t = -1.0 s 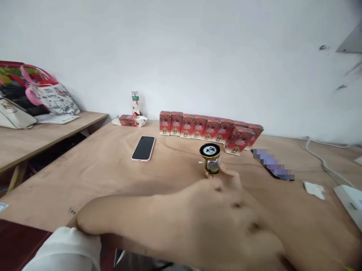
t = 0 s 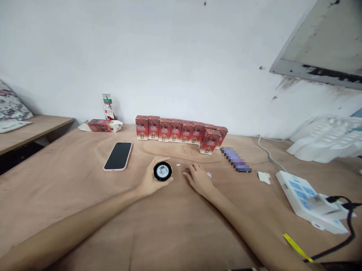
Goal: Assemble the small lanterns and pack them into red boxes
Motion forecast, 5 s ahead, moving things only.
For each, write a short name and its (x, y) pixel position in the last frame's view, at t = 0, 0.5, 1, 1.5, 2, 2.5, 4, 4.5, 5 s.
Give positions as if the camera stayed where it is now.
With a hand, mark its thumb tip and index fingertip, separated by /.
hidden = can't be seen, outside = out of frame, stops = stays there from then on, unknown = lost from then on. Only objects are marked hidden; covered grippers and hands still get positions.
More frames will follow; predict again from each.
small gold lantern with black base: (163, 171) (166, 174) (171, 181) (172, 179) (172, 180) (172, 180) (172, 178) (171, 177) (170, 170)
left hand: (172, 177)/(169, 161) (168, 180)/(170, 166) (171, 183)/(172, 173) (171, 185)/(170, 165) (172, 181)/(171, 174) (171, 181)/(173, 172) (171, 179)/(175, 170) (166, 175)/(168, 169) (171, 175)/(176, 179)
right hand: (184, 173)/(185, 172) (184, 172)/(183, 176) (183, 178)/(179, 180) (181, 178)/(178, 180) (182, 181)/(181, 182) (189, 175)/(183, 173) (184, 183)/(184, 181) (181, 178)/(180, 172) (176, 181)/(173, 178)

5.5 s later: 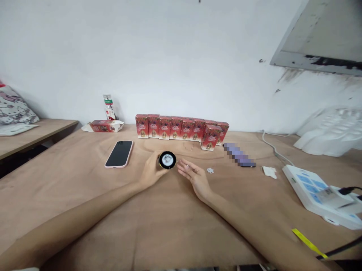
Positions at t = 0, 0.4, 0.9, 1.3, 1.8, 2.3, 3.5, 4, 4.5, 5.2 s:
small gold lantern with black base: (167, 160) (174, 170) (162, 149) (154, 139) (160, 145) (198, 151) (203, 152) (199, 153) (201, 151) (190, 163)
left hand: (170, 166)/(166, 156) (172, 171)/(173, 163) (161, 158)/(171, 161) (155, 146)/(160, 150) (163, 154)/(166, 159) (173, 164)/(181, 153) (171, 171)/(173, 167) (172, 171)/(173, 167) (171, 171)/(173, 167) (177, 177)/(181, 158)
right hand: (184, 166)/(182, 161) (185, 166)/(187, 168) (182, 168)/(183, 169) (189, 165)/(187, 165) (183, 169)/(182, 166) (194, 156)/(196, 152) (197, 158)/(203, 149) (193, 158)/(201, 151) (204, 150)/(203, 150) (192, 156)/(187, 157)

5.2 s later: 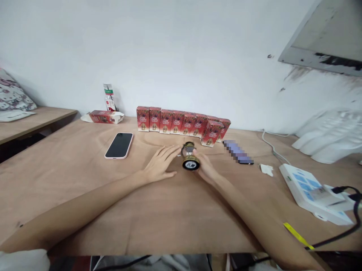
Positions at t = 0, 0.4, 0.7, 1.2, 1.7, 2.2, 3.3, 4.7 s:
small gold lantern with black base: (189, 157) (175, 166) (169, 160) (171, 159) (175, 161) (173, 167) (171, 162) (170, 161)
left hand: (176, 171)/(181, 152) (174, 169)/(179, 154) (170, 164)/(175, 148) (175, 167)/(175, 146) (174, 172)/(174, 148) (173, 168)/(169, 163) (170, 166)/(172, 158) (171, 165)/(171, 157)
right hand: (192, 150)/(187, 151) (189, 154)/(183, 159) (183, 163)/(182, 163) (185, 161)/(185, 163) (182, 163)/(182, 163) (179, 169)/(175, 172) (191, 168)/(188, 169) (198, 171)/(191, 171)

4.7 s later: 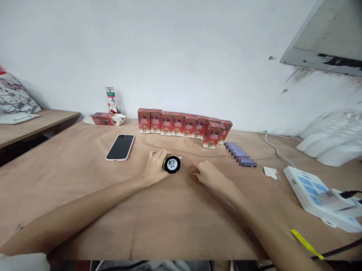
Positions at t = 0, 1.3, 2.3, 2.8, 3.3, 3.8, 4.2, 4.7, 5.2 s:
small gold lantern with black base: (171, 163) (174, 169) (170, 159) (174, 167) (175, 170) stops
small white battery cover: (212, 168) (212, 168) (190, 160) (181, 167) (177, 171) stops
left hand: (172, 167)/(172, 159) (176, 170)/(175, 164) (171, 164)/(169, 155) (175, 169)/(175, 160) (175, 169)/(175, 163) stops
right hand: (199, 173)/(192, 173) (181, 175)/(174, 170) (191, 162)/(187, 160) (187, 171)/(182, 169) (181, 177)/(176, 175) (180, 175)/(178, 178) stops

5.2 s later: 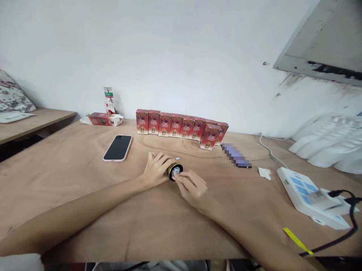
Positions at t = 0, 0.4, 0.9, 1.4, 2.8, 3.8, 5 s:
small gold lantern with black base: (174, 170) (173, 171) (172, 168) (166, 163) (171, 170) (169, 163) (171, 164)
small white battery cover: (176, 172) (176, 171) (174, 169) (168, 163) hidden (171, 163) (172, 164)
left hand: (173, 170)/(175, 163) (173, 170)/(175, 164) (172, 168)/(173, 163) (161, 164)/(163, 160) (167, 167)/(169, 165) (163, 165)/(168, 157) (168, 168)/(169, 160)
right hand: (178, 178)/(174, 179) (179, 176)/(174, 177) (181, 178)/(171, 172) (175, 186)/(169, 167) (172, 178)/(173, 172) (178, 160)/(173, 159) (184, 166)/(186, 164)

